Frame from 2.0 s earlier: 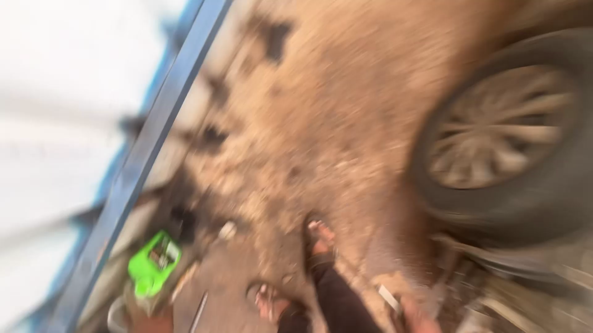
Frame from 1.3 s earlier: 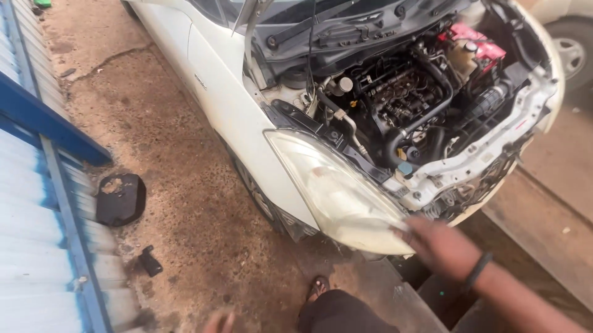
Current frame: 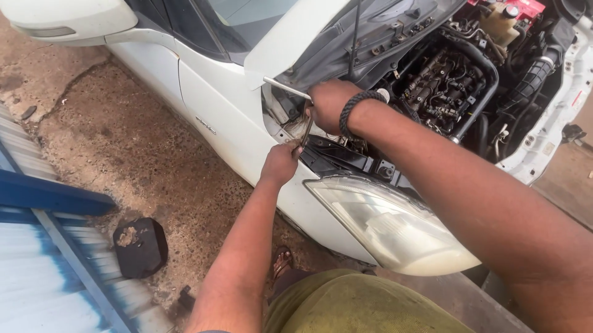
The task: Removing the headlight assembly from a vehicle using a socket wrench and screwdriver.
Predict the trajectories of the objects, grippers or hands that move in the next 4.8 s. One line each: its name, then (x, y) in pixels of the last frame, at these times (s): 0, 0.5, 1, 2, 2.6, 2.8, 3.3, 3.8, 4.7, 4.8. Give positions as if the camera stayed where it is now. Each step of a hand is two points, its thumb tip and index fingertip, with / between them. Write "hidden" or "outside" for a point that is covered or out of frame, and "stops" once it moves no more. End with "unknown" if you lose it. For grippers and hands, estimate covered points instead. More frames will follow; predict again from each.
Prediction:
T-handle socket wrench: (308, 122) (306, 132) (322, 134) (300, 141) (336, 125) (333, 129) (336, 140) (336, 136) (340, 141) (337, 144)
left hand: (299, 148)/(299, 144) (315, 160)/(307, 127) (318, 200)/(316, 182) (301, 149)/(304, 137) (333, 141)/(334, 137) (329, 136)/(330, 136) (343, 152)/(344, 146) (337, 143)/(335, 141) (326, 157)/(320, 155) (325, 158)/(318, 155)
right hand: (307, 118)/(313, 114) (307, 125)/(313, 113) (304, 105)/(309, 120) (319, 206)/(325, 167) (337, 165)/(356, 160) (333, 116)/(359, 125) (323, 169)/(331, 159) (342, 120)/(356, 131) (388, 93)/(370, 116) (360, 88)/(351, 112)

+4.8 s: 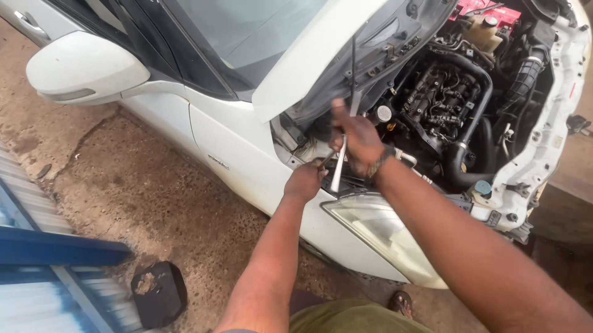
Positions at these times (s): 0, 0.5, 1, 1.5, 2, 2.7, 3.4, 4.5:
T-handle socket wrench: (335, 152) (319, 142) (342, 143) (328, 154) (327, 147) (336, 154) (331, 148) (509, 214)
left hand: (327, 167)/(321, 165) (318, 169)/(314, 160) (318, 164)/(317, 159) (317, 162)/(314, 151) (316, 172)/(313, 166) (319, 173)/(315, 168) (316, 172)/(314, 168) (326, 91)/(323, 88)
right hand: (347, 95)/(343, 119) (309, 159)/(291, 150) (366, 95)/(354, 117) (312, 148)/(311, 129) (313, 143)/(333, 149) (314, 146)/(334, 154) (329, 136)/(321, 141) (536, 166)/(527, 210)

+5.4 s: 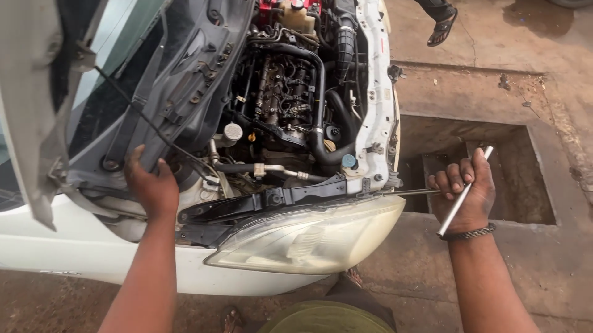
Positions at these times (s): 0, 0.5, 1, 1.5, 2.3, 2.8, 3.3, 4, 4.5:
T-handle socket wrench: (430, 191) (421, 169) (391, 154) (414, 144) (370, 162) (364, 154) (367, 154) (384, 156) (379, 160)
left hand: (167, 163)/(149, 149) (277, 258)/(260, 242) (294, 254)/(279, 238) (389, 131)/(365, 107) (359, 192)/(350, 185) (362, 184)/(354, 178) (359, 181)/(351, 175) (363, 184)/(356, 179) (364, 184)/(358, 180)
right hand: (483, 151)/(472, 182) (443, 122)/(443, 151) (372, 118)/(376, 133) (399, 135)/(398, 134) (389, 121)/(383, 140) (385, 129)/(384, 139) (406, 141)/(402, 150) (415, 145)/(403, 153) (374, 143)/(395, 141)

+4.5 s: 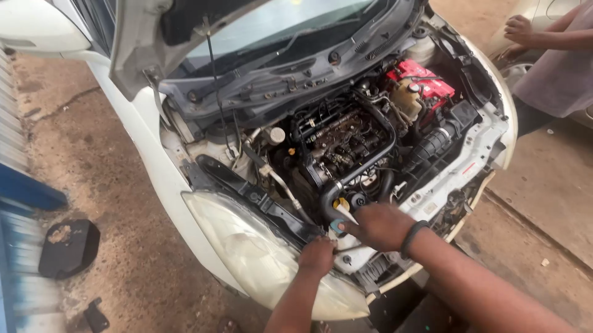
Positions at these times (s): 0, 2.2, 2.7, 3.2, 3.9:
T-handle socket wrench: (356, 242) hidden outside outside outside
left hand: (335, 255)/(334, 248) (216, 96)/(218, 87) outside/(233, 319) outside (242, 291)/(247, 291)

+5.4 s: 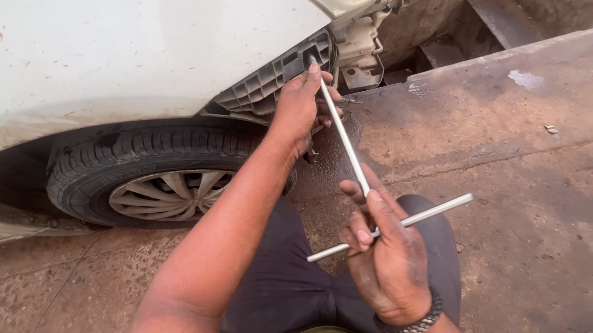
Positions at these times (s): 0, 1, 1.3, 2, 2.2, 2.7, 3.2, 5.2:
left hand: (315, 65)/(332, 81) (324, 89)/(342, 111) (322, 90)/(337, 110) (315, 83)/(331, 100) (312, 81)/(329, 96) (311, 75)/(325, 90) (304, 73)/(322, 82) outside
right hand: (380, 194)/(364, 164) (388, 225)/(413, 196) (352, 260)/(332, 244) (382, 267)/(421, 223) (356, 289)/(352, 244) (374, 276)/(399, 239) (357, 266)/(370, 219) unknown

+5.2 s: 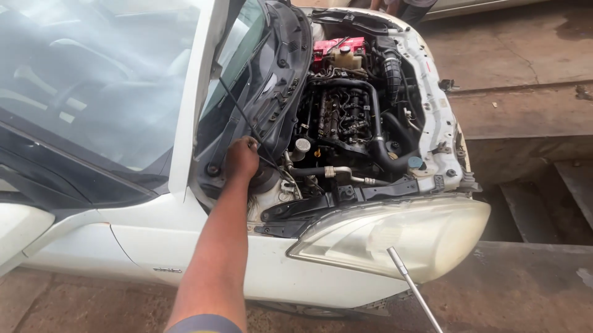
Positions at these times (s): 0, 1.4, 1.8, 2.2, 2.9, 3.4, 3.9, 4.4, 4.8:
T-handle socket wrench: hidden (344, 158) (329, 162) (365, 143) (295, 246) (291, 233) (274, 244) stops
headlight assembly: (398, 239) (398, 239) (398, 239) (398, 239) (398, 239) (398, 239) (398, 239) (389, 294) (386, 302)

